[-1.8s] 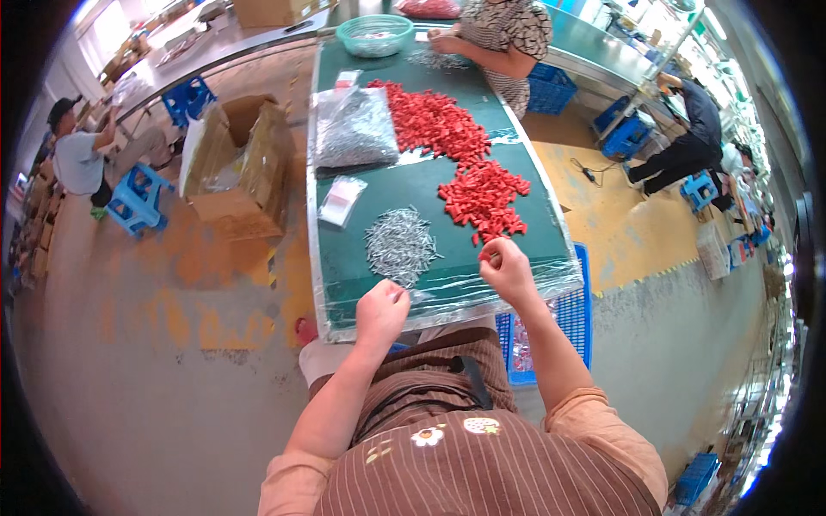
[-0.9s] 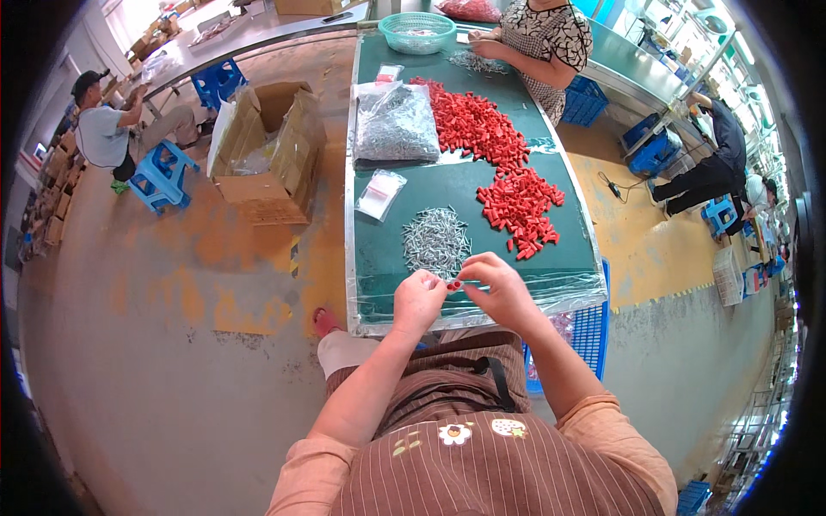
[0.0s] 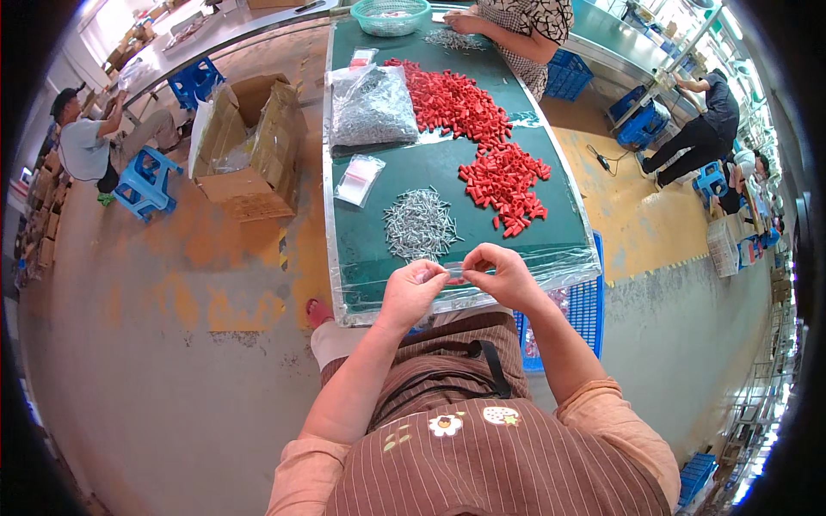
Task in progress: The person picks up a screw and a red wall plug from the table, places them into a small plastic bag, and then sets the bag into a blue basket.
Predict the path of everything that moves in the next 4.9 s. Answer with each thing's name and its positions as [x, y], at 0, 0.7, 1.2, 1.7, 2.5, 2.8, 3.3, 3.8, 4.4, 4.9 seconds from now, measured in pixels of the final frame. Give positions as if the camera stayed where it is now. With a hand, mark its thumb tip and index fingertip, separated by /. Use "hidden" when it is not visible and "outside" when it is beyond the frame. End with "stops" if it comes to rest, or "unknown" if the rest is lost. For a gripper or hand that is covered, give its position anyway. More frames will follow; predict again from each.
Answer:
small clear zip bag: [452, 273] [443, 276] [449, 274] [453, 281] [468, 284] [490, 279] [549, 288] hidden hidden hidden
red wall plugs: [454, 280] [444, 282] [449, 279] hidden hidden [494, 295] [547, 295] hidden hidden hidden
bunch of empty clear bags: hidden hidden hidden hidden hidden hidden [447, 335] [450, 332] [443, 297] [440, 296]
left hand: [446, 279]/[445, 278] [429, 272]/[428, 273] [436, 270]/[435, 270] [450, 284]/[451, 286] [468, 284]/[469, 282] [482, 296]/[484, 294] [474, 293]/[481, 292] [474, 293]/[477, 291] [463, 296]/[461, 294] [459, 296]/[457, 291]
right hand: [469, 276]/[471, 271] [460, 272]/[459, 255] [464, 274]/[462, 259] [466, 280]/[466, 266] [478, 286]/[477, 282] [499, 271]/[497, 272] [563, 279]/[561, 281] [519, 295]/[519, 283] [481, 300]/[482, 295] [480, 299]/[479, 295]

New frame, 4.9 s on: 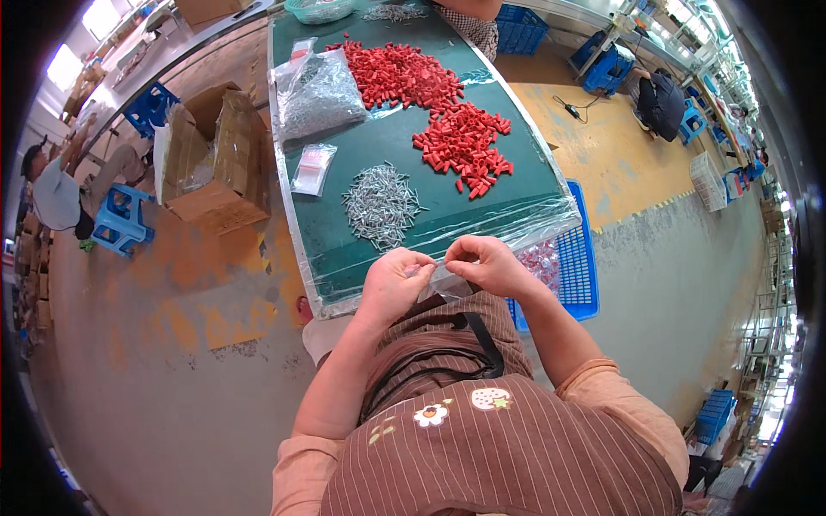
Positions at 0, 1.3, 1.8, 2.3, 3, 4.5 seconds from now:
small clear zip bag: [447, 280] [434, 273] [424, 272] [391, 261] [384, 267] [403, 255]
silver screws: hidden hidden hidden hidden [413, 215] [399, 244]
left hand: [430, 269]/[428, 264] [428, 271]/[426, 274] [416, 263]/[414, 263] [381, 262]/[382, 261] [369, 266]/[371, 264] [396, 247]/[390, 249]
right hand: [453, 268]/[452, 264] [439, 267]/[443, 267] [432, 269]/[436, 267] [413, 239]/[413, 228] [415, 210]/[414, 207] [416, 249]/[415, 248]

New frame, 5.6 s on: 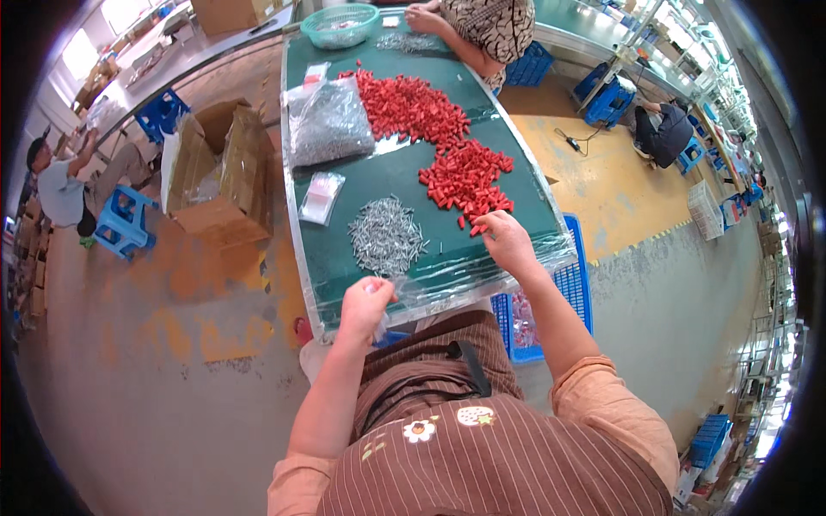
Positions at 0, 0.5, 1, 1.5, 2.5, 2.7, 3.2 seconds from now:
small clear zip bag: [403, 286] [410, 296] [415, 285] [419, 286] [428, 282] [423, 276] [430, 273]
red wall plugs: [475, 231] [466, 224] [416, 273] [420, 277] [437, 288] [427, 281] [430, 280]
left hand: [392, 287]/[392, 292] [399, 295]/[399, 296] [410, 280]/[410, 284] [409, 281]/[404, 282] [421, 286]/[421, 285] [419, 283]/[419, 283] [423, 275]/[423, 275]
right hand: [488, 234]/[480, 227] [478, 229]/[476, 226] [420, 284]/[420, 274] [432, 282]/[434, 278] [439, 279]/[441, 275] [438, 274]/[440, 270] [443, 269]/[443, 259]

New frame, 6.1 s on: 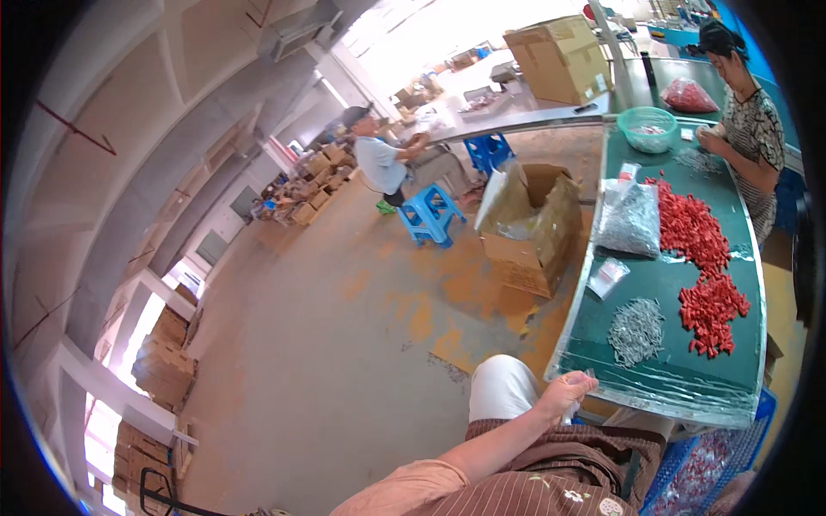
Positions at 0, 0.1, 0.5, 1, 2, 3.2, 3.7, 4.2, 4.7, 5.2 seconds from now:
bunch of empty clear bags: [572, 408] [577, 407] [604, 405] [584, 406] hidden [602, 382] [598, 375] hidden hidden hidden
small clear zip bag: hidden hidden [625, 370] [618, 374] [613, 377] [620, 378] [618, 379] [612, 376] [607, 372] [626, 371]
silver screws: hidden hidden hidden hidden hidden hidden hidden hidden [658, 347] [630, 360]
left hand: [594, 381]/[592, 386] [600, 376]/[600, 381] [627, 373]/[624, 380] [608, 381]/[612, 387] [606, 383]/[606, 382] [616, 382]/[613, 385] [611, 378]/[610, 381] [602, 375]/[600, 378] [601, 369]/[597, 371] [628, 366]/[620, 367]

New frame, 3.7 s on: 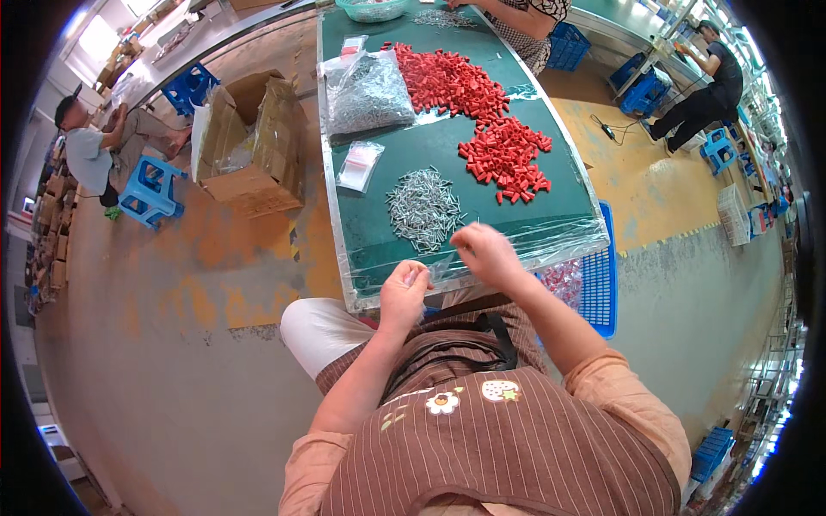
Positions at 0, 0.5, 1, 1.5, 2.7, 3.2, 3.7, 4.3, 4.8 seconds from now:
small clear zip bag: [436, 270] [427, 269] [419, 267] [441, 259] [449, 252] [436, 262] [440, 254] [447, 257] [452, 249]
silver screws: hidden hidden [463, 217] [441, 248] hidden hidden hidden hidden hidden
red wall plugs: hidden hidden hidden hidden hidden hidden [498, 189] [448, 247] [450, 242]
left hand: [428, 273]/[428, 275] [415, 274]/[415, 278] [410, 267]/[407, 272] [441, 252]/[430, 257] [430, 251]/[427, 253] [424, 260]/[424, 264] [431, 253]/[430, 261] [441, 247]/[433, 254] [445, 244]/[438, 251]
right hand: [462, 252]/[457, 247] [458, 226]/[457, 225] [466, 216]/[465, 217] [447, 257]/[449, 253] [474, 247]/[470, 242] [497, 197]/[497, 184] [509, 196]/[507, 192] [454, 253]/[456, 245] [460, 253]/[455, 246]

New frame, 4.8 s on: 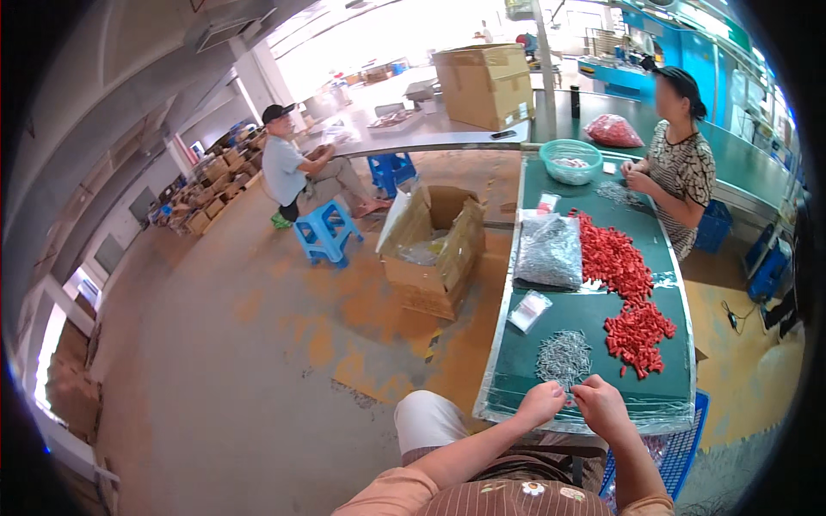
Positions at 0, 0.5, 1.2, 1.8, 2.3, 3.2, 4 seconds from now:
small clear zip bag: [569, 399] [567, 401] [572, 403] [574, 401] [573, 401] [581, 415] hidden
red wall plugs: [572, 391] hidden hidden [575, 405] [572, 405] [582, 422] hidden
left hand: [565, 394]/[557, 398] [567, 395]/[558, 398] [571, 399]/[568, 401] [565, 397]/[564, 398] [564, 396]/[565, 396] [573, 410]/[572, 409] [571, 404]/[569, 406]
right hand: [576, 402]/[574, 396] [572, 405]/[575, 403] [573, 407]/[577, 403] [583, 399]/[585, 392] [585, 399]/[587, 385] [593, 415]/[597, 402] [583, 409]/[585, 406]

